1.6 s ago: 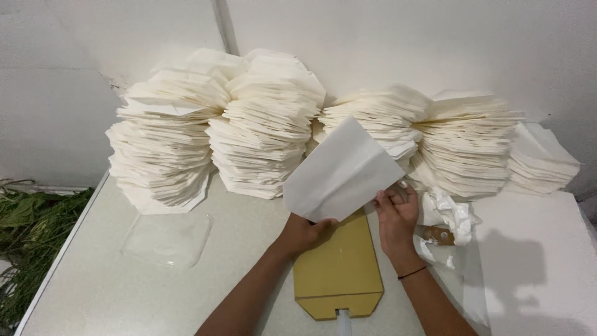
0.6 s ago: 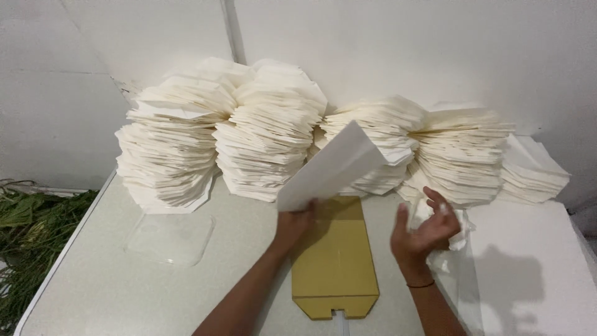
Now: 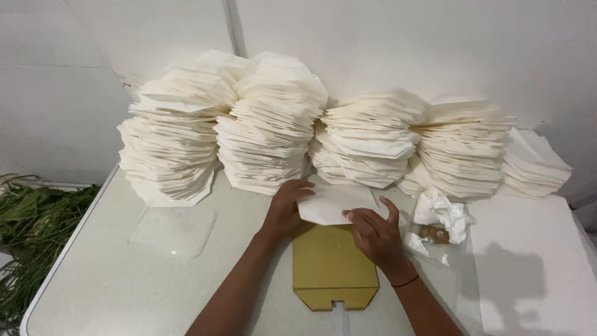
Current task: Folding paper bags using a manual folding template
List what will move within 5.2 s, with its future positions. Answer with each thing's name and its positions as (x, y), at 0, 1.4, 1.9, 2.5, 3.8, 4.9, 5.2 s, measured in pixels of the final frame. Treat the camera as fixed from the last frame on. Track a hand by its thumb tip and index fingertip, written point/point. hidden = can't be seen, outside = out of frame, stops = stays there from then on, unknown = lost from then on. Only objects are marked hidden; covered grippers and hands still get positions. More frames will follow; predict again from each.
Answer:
white paper bag: (338, 203) (336, 205) (325, 198) (323, 202) (329, 207) (325, 207) (329, 214)
left hand: (318, 209)/(314, 196) (318, 230)/(318, 231) (297, 211)/(298, 214) (303, 229)/(300, 236) (320, 233)/(321, 236) (301, 222)/(298, 223) (317, 236)/(315, 241)
right hand: (352, 215)/(347, 217) (326, 239)/(319, 237) (372, 203)/(369, 205) (365, 212)/(372, 212) (330, 242)/(324, 241) (345, 222)/(353, 230) (335, 248)/(331, 250)

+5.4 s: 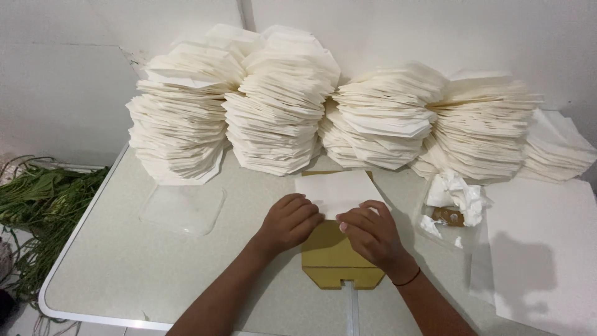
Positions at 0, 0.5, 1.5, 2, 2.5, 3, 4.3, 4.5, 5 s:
white paper bag: (339, 193) (339, 193) (339, 201) (339, 202) (367, 190) (343, 156) (326, 143) (338, 131) (342, 191)
left hand: (324, 212)/(320, 217) (327, 218)/(326, 217) (316, 211)/(315, 213) (301, 193)/(297, 195) (281, 177)/(284, 181) (338, 218)/(341, 211) (315, 196)/(306, 182) (298, 185)/(297, 166) (309, 199)/(316, 199)
right hand: (345, 225)/(339, 227) (342, 223)/(336, 230) (359, 216)/(371, 232) (387, 199)/(399, 209) (435, 180)/(458, 182) (386, 186)/(398, 175) (385, 180)/(410, 171) (398, 178)/(430, 172) (350, 209)/(364, 217)

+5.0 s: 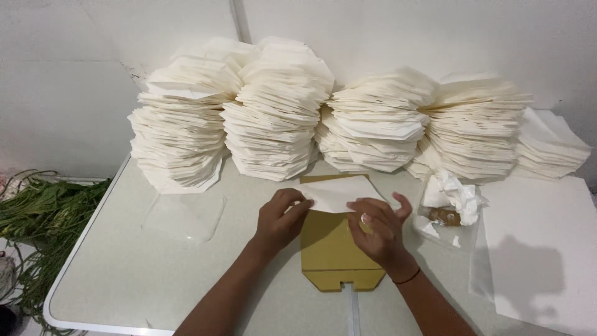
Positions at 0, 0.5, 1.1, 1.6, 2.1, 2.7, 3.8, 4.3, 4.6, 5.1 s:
left hand: (306, 204)/(313, 203) (321, 213)/(325, 213) (322, 219)/(324, 223) (293, 197)/(296, 199) (313, 216)/(314, 218) (318, 213)/(316, 214) (319, 213)/(318, 216) (307, 205)/(306, 207) (316, 213)/(316, 219) (310, 216)/(311, 217)
right hand: (346, 212)/(359, 219) (338, 219)/(342, 226) (333, 219)/(343, 222) (368, 194)/(382, 196) (343, 218)/(349, 220) (339, 219)/(345, 225) (350, 218)/(352, 227) (352, 210)/(366, 217) (339, 224)/(342, 232) (352, 216)/(362, 230)

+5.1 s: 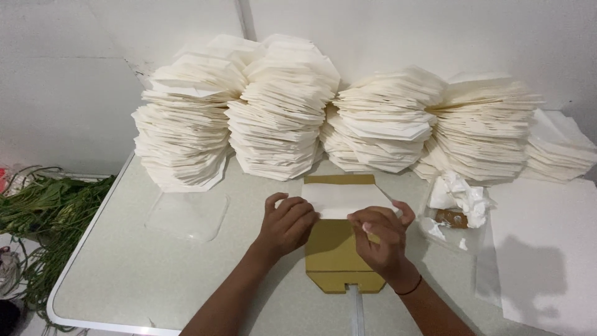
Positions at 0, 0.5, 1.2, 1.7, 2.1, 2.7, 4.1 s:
white paper bag: (341, 201) (340, 201) (331, 205) (332, 202) (333, 203) (350, 204) (323, 160)
left hand: (314, 215)/(314, 216) (310, 208)/(309, 209) (315, 220)/(316, 222) (324, 220)/(323, 225) (315, 211)/(316, 217) (287, 188)/(287, 190) (331, 208)/(315, 204)
right hand: (357, 216)/(367, 229) (367, 208)/(380, 219) (340, 224)/(352, 235) (337, 224)/(345, 233) (355, 216)/(366, 234) (397, 192)/(428, 197) (341, 210)/(359, 188)

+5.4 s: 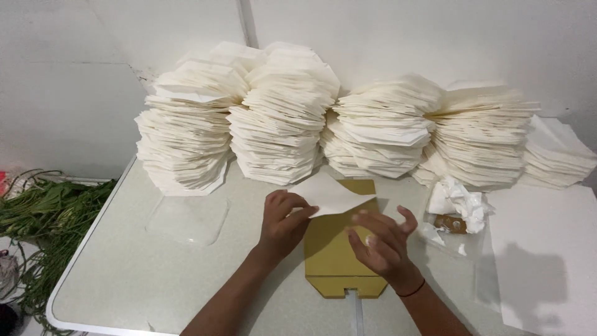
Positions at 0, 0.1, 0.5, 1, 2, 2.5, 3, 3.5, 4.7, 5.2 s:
white paper bag: (328, 195) (332, 197) (336, 199) (335, 200) (310, 186) (335, 203) (339, 198) (338, 197) (337, 202) (340, 205)
left hand: (311, 206)/(315, 209) (313, 211)/(319, 212) (319, 219)/(324, 217) (327, 225)/(329, 222) (268, 183)/(272, 186) (336, 227)/(335, 232) (319, 216)/(320, 217) (328, 226)/(329, 226) (318, 221)/(317, 220) (324, 226)/(323, 232)
right hand: (350, 225)/(366, 240) (348, 223)/(358, 231) (341, 226)/(350, 222) (340, 226)/(344, 227) (391, 189)/(400, 186) (350, 220)/(348, 227) (359, 210)/(364, 211) (340, 227)/(342, 231) (358, 217)/(368, 225) (356, 231)/(348, 243)

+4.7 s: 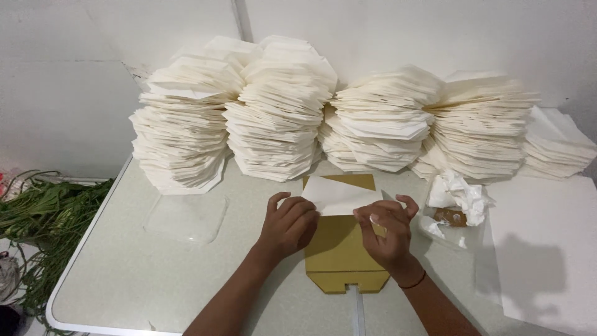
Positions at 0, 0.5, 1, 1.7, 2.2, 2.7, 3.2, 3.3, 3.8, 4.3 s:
white paper bag: (337, 197) (339, 200) (342, 202) (346, 202) (344, 200) (340, 198) (533, 135) (590, 126) (594, 141) (564, 125)
left hand: (318, 216)/(317, 215) (324, 221)/(323, 227) (323, 220)/(322, 226) (312, 213)/(314, 217) (298, 202)/(301, 204) (281, 191)/(282, 194) (274, 183)/(275, 185) (275, 184)/(276, 184) (280, 185)/(281, 186) (284, 186)/(284, 187)
right hand: (357, 211)/(368, 219) (356, 226)/(348, 237) (344, 224)/(352, 235) (358, 219)/(371, 232) (380, 207)/(403, 215) (392, 196)/(422, 194) outside outside outside (583, 134)/outside

